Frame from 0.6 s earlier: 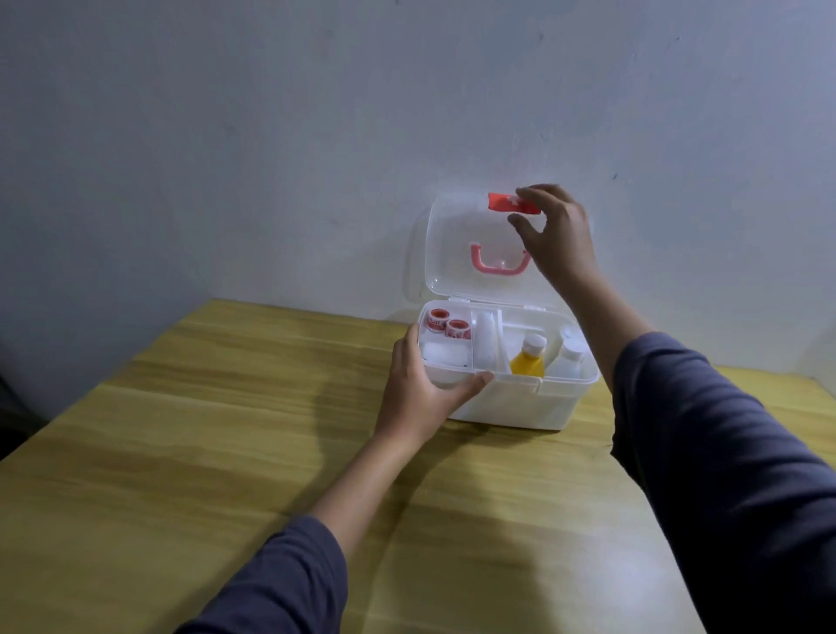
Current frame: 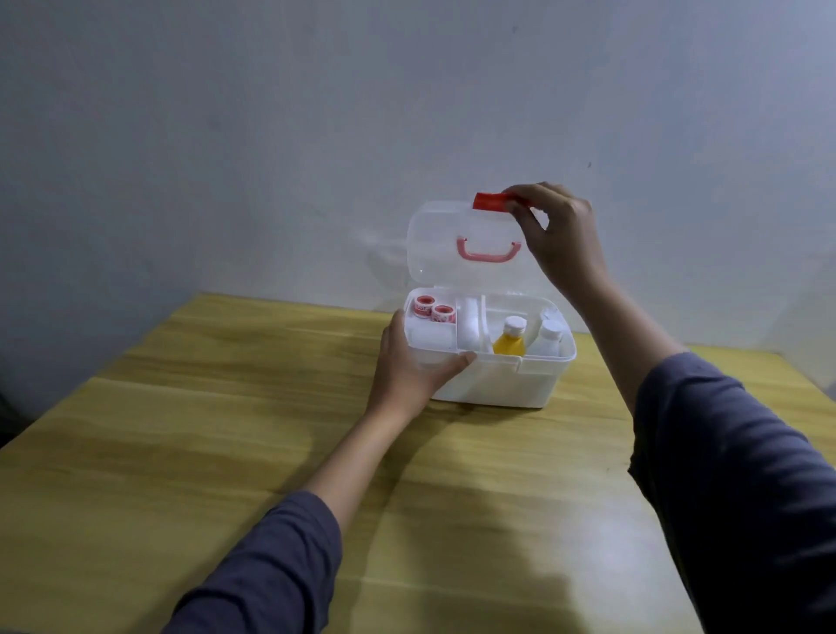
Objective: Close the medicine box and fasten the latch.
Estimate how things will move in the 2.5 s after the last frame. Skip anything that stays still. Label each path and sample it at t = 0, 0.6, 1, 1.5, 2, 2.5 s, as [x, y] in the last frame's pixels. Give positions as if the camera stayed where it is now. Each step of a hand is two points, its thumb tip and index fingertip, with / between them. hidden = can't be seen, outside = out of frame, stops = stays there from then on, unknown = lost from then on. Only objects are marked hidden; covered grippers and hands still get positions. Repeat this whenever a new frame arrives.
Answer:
left hand: [475, 354]/[418, 304] [474, 358]/[430, 310] [462, 360]/[429, 306] [456, 359]/[406, 306] [461, 356]/[425, 309] [470, 332]/[417, 285]
right hand: [513, 201]/[507, 191] [504, 357]/[497, 341] [502, 381]/[496, 357] [495, 360]/[509, 322] [507, 360]/[542, 301] [521, 348]/[573, 294]

